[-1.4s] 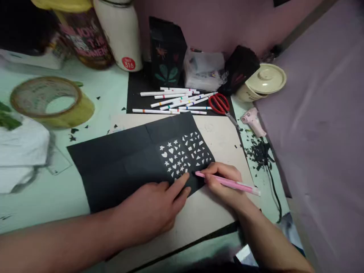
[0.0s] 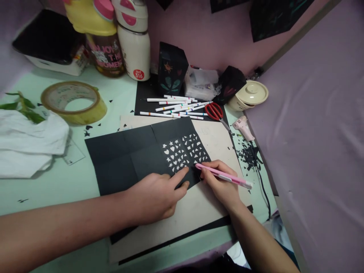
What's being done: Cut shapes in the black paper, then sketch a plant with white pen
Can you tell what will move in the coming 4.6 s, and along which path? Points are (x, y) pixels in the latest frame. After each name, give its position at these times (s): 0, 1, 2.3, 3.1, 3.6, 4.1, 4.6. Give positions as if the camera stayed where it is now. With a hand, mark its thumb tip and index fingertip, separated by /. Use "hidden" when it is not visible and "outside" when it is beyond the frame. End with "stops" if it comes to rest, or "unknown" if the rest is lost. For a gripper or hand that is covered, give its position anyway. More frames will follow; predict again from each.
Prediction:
pink craft knife: (224, 175) (219, 175) (215, 186) (215, 186) (215, 185) (219, 181) (217, 178)
right hand: (203, 169)/(201, 168) (201, 167)/(198, 168) (199, 172)/(197, 177) (198, 173)/(197, 177) (199, 173)/(198, 177) (200, 170)/(201, 175) (198, 171)/(197, 171)

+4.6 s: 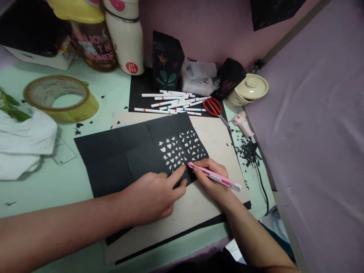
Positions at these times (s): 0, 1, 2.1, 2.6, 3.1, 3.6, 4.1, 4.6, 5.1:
black paper with cut-out shapes: (142, 159) (142, 159) (142, 159) (142, 159) (142, 159) (146, 154) (147, 153) (164, 165) (173, 157)
pink craft knife: (214, 176) (205, 170) (229, 148) (227, 148) (217, 149) (214, 148) (215, 148) (223, 146) (222, 146)
right hand: (195, 168)/(194, 169) (192, 164)/(188, 166) (231, 146)/(230, 144) (228, 147)/(226, 145) (218, 150)/(217, 147) (215, 152)/(212, 148) (215, 152)/(213, 148) (226, 148)/(223, 144) (225, 147)/(223, 140)

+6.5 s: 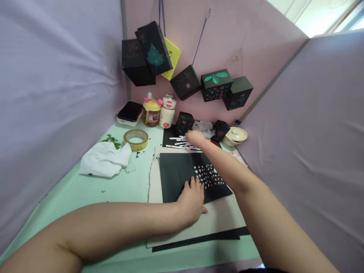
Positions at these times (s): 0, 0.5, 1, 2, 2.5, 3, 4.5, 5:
white pen: hidden (188, 135) (228, 162) (240, 160) (220, 165) (209, 173) stops
left hand: (207, 210)/(202, 184) (208, 211)/(202, 185) (207, 209)/(203, 184) (196, 232)/(190, 195) (195, 235)/(191, 198) (196, 238)/(191, 199) (196, 233)/(191, 195) (196, 233)/(191, 195)
right hand: (187, 142)/(187, 137) (194, 141)/(193, 138) (215, 157)/(215, 155) (225, 153)/(227, 155) (205, 164)/(205, 165) (196, 172)/(195, 172) stops

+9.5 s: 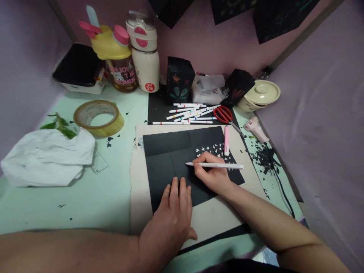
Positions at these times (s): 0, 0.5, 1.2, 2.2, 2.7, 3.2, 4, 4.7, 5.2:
white pen: (214, 165) (214, 169) (219, 172) (220, 174) (224, 172) (225, 175) (222, 179) stops
left hand: (197, 232)/(190, 189) (196, 233)/(189, 189) (204, 248)/(198, 199) (206, 252)/(201, 198) stops
right hand: (196, 163)/(196, 168) (195, 165)/(195, 170) (199, 172)/(197, 176) (201, 169)/(199, 171) (203, 166)/(203, 170) (204, 168)/(204, 172) (201, 174)/(200, 177) stops

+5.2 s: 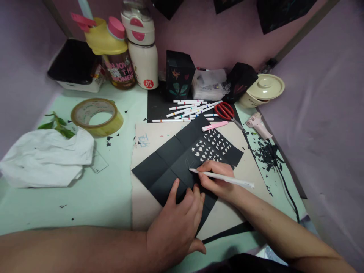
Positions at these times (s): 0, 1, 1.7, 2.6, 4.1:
white pen: (222, 177) (220, 177) (213, 172) (218, 176) (221, 176)
right hand: (201, 174)/(199, 177) (198, 173)/(197, 175) (193, 169)/(190, 170) (196, 173)/(196, 176) (199, 172)/(198, 175)

